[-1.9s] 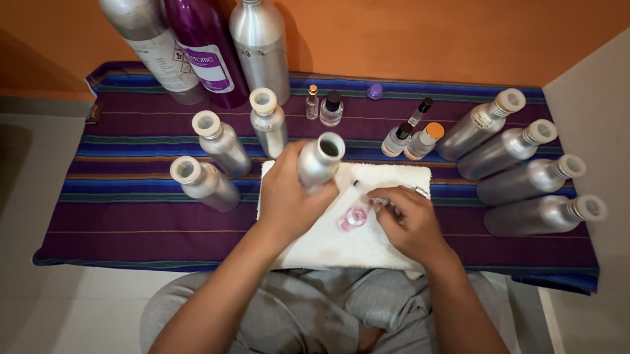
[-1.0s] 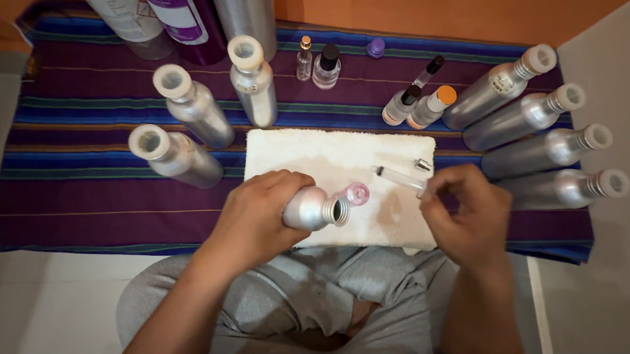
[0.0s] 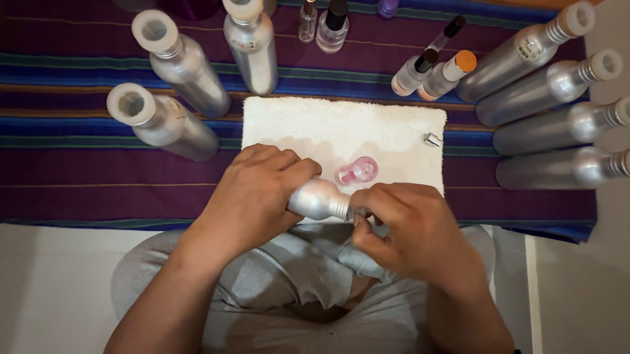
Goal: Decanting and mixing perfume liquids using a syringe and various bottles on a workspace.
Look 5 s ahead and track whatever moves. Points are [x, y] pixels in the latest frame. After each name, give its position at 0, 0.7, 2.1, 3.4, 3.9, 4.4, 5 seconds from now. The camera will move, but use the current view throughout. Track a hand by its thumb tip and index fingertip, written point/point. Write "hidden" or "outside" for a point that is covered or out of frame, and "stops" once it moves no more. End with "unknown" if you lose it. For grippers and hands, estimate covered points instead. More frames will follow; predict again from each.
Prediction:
open aluminium bottle: [307, 198] [307, 199] [296, 160] [333, 52] stops
clear plastic syringe: [354, 211] [364, 215] [437, 202] [393, 146] [408, 184] [473, 167] [442, 177]
left hand: [303, 211]/[314, 178] [304, 212]/[314, 180] [316, 193]/[304, 140] [358, 133]/[354, 112] [382, 151]/[399, 138] [372, 188]/[353, 138] [351, 172]/[356, 146]
right hand: [361, 215]/[357, 209] [400, 233]/[354, 213] [496, 226]/[475, 190] [411, 195]/[404, 164] [436, 276]/[419, 165] [544, 243]/[470, 157] [530, 198]/[439, 166]

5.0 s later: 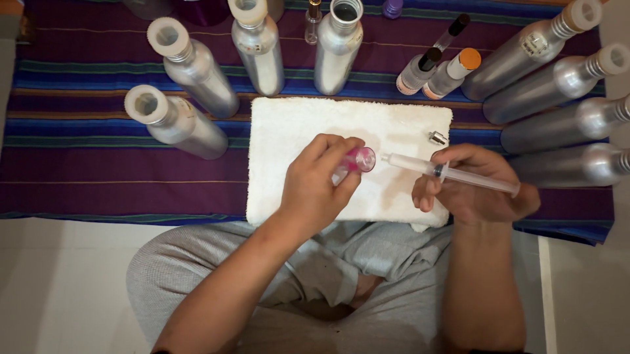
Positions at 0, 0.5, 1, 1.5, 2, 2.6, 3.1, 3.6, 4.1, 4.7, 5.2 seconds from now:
clear plastic syringe: [439, 170] [425, 178] [423, 178] [414, 175] [426, 165] [392, 143] [387, 140] stops
aluminium bottle with small label: [184, 125] [184, 125] [184, 125] [184, 125] [184, 125] [184, 125] [184, 125] [180, 133] [314, 206] [344, 215] [341, 212]
translucent white bottle cap: [146, 103] [146, 103] [146, 103] [146, 103] [146, 103] [146, 103] [146, 103] [174, 108] [366, 202] [390, 208] [389, 206]
left hand: [355, 169]/[359, 143] [354, 168]/[361, 142] [354, 169]/[361, 144] [354, 170]/[361, 144] [356, 169]/[363, 143] [382, 195]/[356, 131] [177, 139]/[104, 85] [201, 161]/[183, 117] [316, 229]/[304, 199] [335, 243]/[330, 207] [335, 237]/[328, 205]
right hand: [531, 192]/[440, 161] [508, 192]/[426, 166] [493, 188]/[427, 170] [458, 182]/[426, 170] [464, 176]/[444, 162] [389, 172]/[382, 144] [390, 168]/[385, 137] [410, 153]/[409, 129] [362, 242]/[372, 174] [379, 228]/[376, 193] [385, 251]/[387, 182]

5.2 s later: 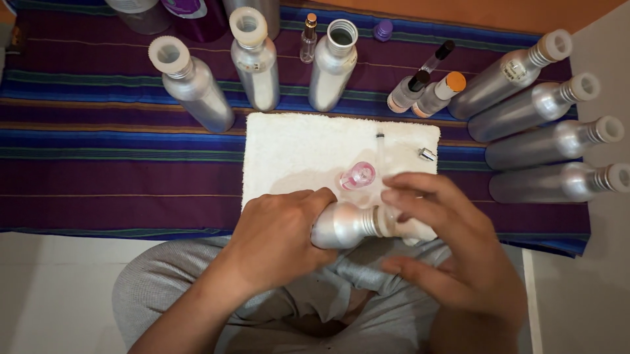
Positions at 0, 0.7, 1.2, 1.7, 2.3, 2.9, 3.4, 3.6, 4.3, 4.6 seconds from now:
clear plastic syringe: [381, 157] [381, 157] [381, 157] [381, 157] [381, 157] [396, 159] [425, 156] [418, 163] [374, 204] [362, 203]
aluminium bottle with small label: [337, 226] [335, 230] [317, 212] [292, 172] [294, 166] [295, 168] [310, 186] [310, 188] [312, 194] [313, 193]
translucent white bottle cap: [385, 221] [384, 228] [454, 156] [415, 26] [403, 35] stops
left hand: [332, 251]/[324, 220] [330, 257]/[327, 223] [322, 241]/[325, 204] [323, 187]/[305, 162] [321, 182]/[301, 156] [317, 184]/[303, 150] [313, 203]/[313, 166] [310, 207]/[314, 177] [310, 212]/[314, 183] [307, 213]/[314, 182]
right hand: [382, 266]/[384, 199] [378, 248]/[373, 212] [435, 167]/[443, 139] [434, 24]/[413, 20] [425, 23]/outside [395, 182]/[385, 165] [449, 173]/[441, 162] [440, 180]/[453, 165] [421, 225]/[416, 217] [396, 220]/[400, 212]

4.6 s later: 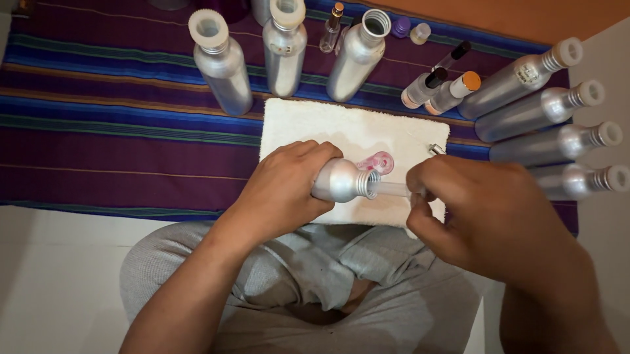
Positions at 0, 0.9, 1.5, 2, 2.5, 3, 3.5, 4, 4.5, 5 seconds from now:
clear plastic syringe: [392, 189] [380, 187] [384, 192] [400, 189] [416, 185] [441, 170] [469, 150] [453, 163] [435, 166] [394, 184]
aluminium bottle with small label: [335, 180] [337, 182] [336, 184] [330, 178] [328, 177] [312, 165] [200, 119] [220, 125] [212, 128] [212, 128]
left hand: [327, 200]/[337, 169] [329, 202]/[339, 170] [327, 203]/[337, 171] [325, 198]/[335, 170] [323, 198]/[334, 169] [317, 190]/[321, 150] [246, 154]/[203, 104] [251, 157]/[213, 120] [154, 124]/[129, 179] [375, 174]/[384, 167]
right hand: [419, 207]/[424, 200] [414, 206]/[397, 196] [446, 223]/[398, 199] [476, 215]/[416, 188] [496, 206]/[439, 176] [514, 189]/[481, 144] [512, 176]/[499, 144] [492, 188]/[482, 157] [472, 198]/[468, 166] [439, 230]/[425, 197]

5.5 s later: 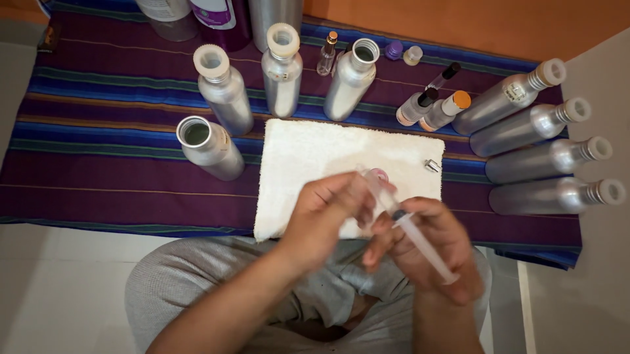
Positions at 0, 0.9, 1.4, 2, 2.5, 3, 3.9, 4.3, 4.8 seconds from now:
clear plastic syringe: [401, 216] [427, 195] [412, 199] [414, 201] [406, 198] [399, 196] [385, 167] stops
small pink glass bottle: [377, 177] [350, 171] [351, 173] [351, 175] [352, 176] [352, 176] [361, 178] stops
tall aluminium bottle: [546, 197] [546, 197] [546, 197] [546, 197] [546, 197] [546, 197] [546, 197] [546, 197] [574, 200]
left hand: [364, 183]/[391, 191] [348, 179]/[354, 156] [346, 181]/[353, 158] [346, 181]/[354, 162] [346, 181]/[355, 164] [344, 182]/[354, 162] [362, 194]/[359, 166] [367, 196]/[356, 161] [377, 204]/[352, 146]
right hand: [456, 295]/[401, 208] [502, 244]/[431, 188] [478, 244]/[410, 191] [475, 231]/[412, 193] [449, 220]/[412, 196] [422, 213]/[413, 199] [383, 190]/[386, 169] outside [531, 201]/[574, 193]

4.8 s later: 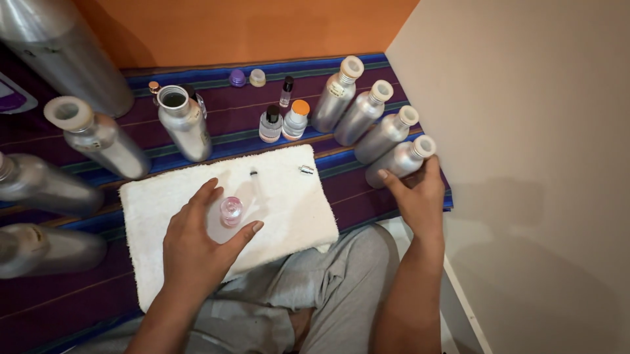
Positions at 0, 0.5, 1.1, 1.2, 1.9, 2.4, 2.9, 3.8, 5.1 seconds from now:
clear plastic syringe: [258, 190] [258, 190] [258, 190] [258, 190] [258, 190] [258, 190] [258, 190] [258, 190] [274, 198]
tall aluminium bottle: [398, 163] [416, 177] [295, 258] [286, 257] [263, 248] [248, 241] [247, 240] [197, 228] [196, 246]
translucent white bottle cap: [424, 147] [468, 146] [324, 220] [317, 230] [290, 232] [273, 230] [271, 227] [289, 184] hidden
left hand: [257, 227]/[214, 181] [240, 231]/[179, 177] [296, 296]/[274, 214] [283, 303]/[275, 225] [242, 286]/[240, 240] [227, 277]/[222, 229] [226, 275]/[222, 228] [205, 252]/[182, 214] [188, 258]/[189, 223]
right hand: [382, 172]/[409, 154] [416, 188]/[434, 140] [284, 290]/[302, 216] [292, 296]/[304, 201] [299, 251]/[293, 193] [280, 243]/[258, 219] [276, 244]/[264, 222] [286, 196]/[288, 180] [283, 198]/[279, 194]

